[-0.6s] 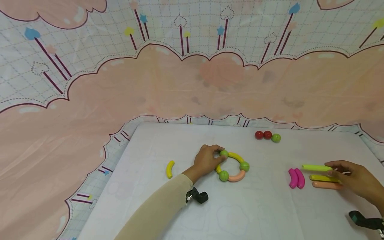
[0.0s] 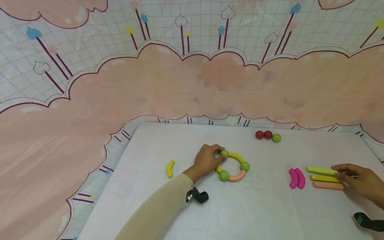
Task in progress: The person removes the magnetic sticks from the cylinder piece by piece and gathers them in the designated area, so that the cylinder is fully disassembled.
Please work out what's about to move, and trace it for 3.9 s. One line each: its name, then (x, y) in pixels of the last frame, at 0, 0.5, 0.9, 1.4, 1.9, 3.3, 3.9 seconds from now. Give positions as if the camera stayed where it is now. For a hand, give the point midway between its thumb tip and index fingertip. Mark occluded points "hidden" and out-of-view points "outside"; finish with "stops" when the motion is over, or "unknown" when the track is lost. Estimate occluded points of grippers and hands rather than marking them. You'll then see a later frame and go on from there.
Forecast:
left hand: (221, 154) (221, 154) (221, 154) (221, 153) (221, 154) (217, 170) (217, 169)
right hand: (330, 170) (332, 170) (325, 166) (286, 161) (257, 164) (217, 164) (217, 164)

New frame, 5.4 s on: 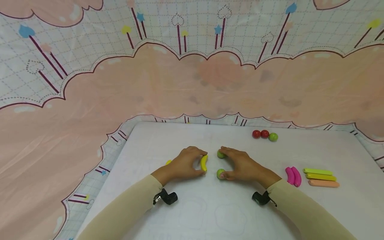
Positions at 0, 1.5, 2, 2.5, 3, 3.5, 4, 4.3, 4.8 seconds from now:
yellow curved magnetic stick: (203, 163) (172, 162) (163, 164) (163, 168) stops
yellow curved magnetic stick: hidden hidden hidden hidden hidden (234, 155) (228, 156) (224, 159) (222, 159)
green magnetic ball: (221, 154) (221, 154) (221, 154) (221, 154) (221, 154) (222, 153) (216, 160) (215, 167) (215, 170)
green magnetic ball: hidden hidden hidden hidden hidden (241, 162) (240, 160) (236, 158) (233, 158)
green magnetic ball: (221, 174) (221, 174) (221, 174) (221, 174) (221, 174) (221, 174) (228, 180) (234, 183) (235, 182)
left hand: (202, 163) (170, 163) (161, 166) (160, 169) (161, 168) (171, 161) (186, 163) (195, 166) (211, 170)

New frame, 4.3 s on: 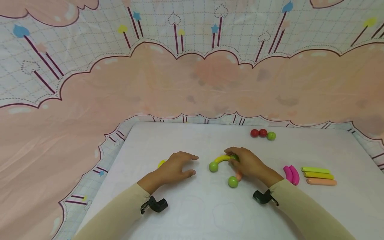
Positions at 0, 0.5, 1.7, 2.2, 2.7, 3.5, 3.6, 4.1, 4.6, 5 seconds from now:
green magnetic ball: (214, 167) (213, 169) (206, 162) (198, 152) (190, 145) (177, 137) (175, 136) (169, 135) (166, 134) (164, 134)
left hand: (193, 166) (209, 169) (204, 163) (195, 153) (188, 145) (175, 137) (172, 136) (167, 135) (162, 134) (161, 133)
right hand: (223, 157) (220, 159) (220, 160) (221, 160) (221, 161) (221, 161) (221, 160) (225, 159) (230, 158) (232, 158)

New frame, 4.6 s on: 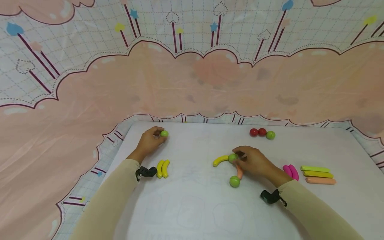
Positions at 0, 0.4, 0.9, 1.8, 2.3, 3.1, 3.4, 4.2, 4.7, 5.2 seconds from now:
yellow curved magnetic stick: (220, 159) (220, 159) (220, 159) (214, 169) (213, 171) (214, 172) (213, 173) (202, 166) (193, 164) (180, 162)
green magnetic ball: (232, 158) (233, 158) (232, 158) (224, 161) stops
left hand: (161, 134) (160, 133) (159, 133) (188, 145) (209, 172) (214, 174) (214, 175) (202, 167) (191, 166) (179, 164)
right hand: (230, 158) (231, 157) (231, 158) (222, 160) (221, 167) (223, 170) (223, 170) (223, 170) (227, 165) (229, 170)

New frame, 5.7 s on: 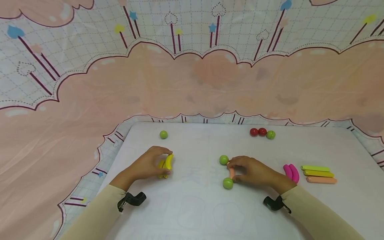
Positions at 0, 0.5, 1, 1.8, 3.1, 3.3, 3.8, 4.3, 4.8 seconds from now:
yellow curved magnetic stick: (169, 161) (159, 163) (153, 167) stops
green magnetic ball: (228, 183) (227, 183) (226, 183) (226, 183) (225, 183) (225, 183) (225, 183) (224, 183) (215, 179)
left hand: (168, 163) (158, 164) (152, 168) (155, 164) (214, 185) (217, 184) (222, 185) (220, 185) (212, 179)

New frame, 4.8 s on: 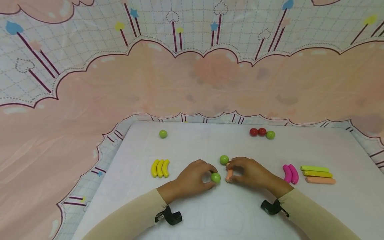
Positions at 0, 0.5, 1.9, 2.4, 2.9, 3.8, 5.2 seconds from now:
green magnetic ball: (215, 178) (200, 157) (156, 129) (153, 135) stops
left hand: (212, 179) (196, 158) (152, 130) (149, 135) (150, 136) (177, 133) (217, 157)

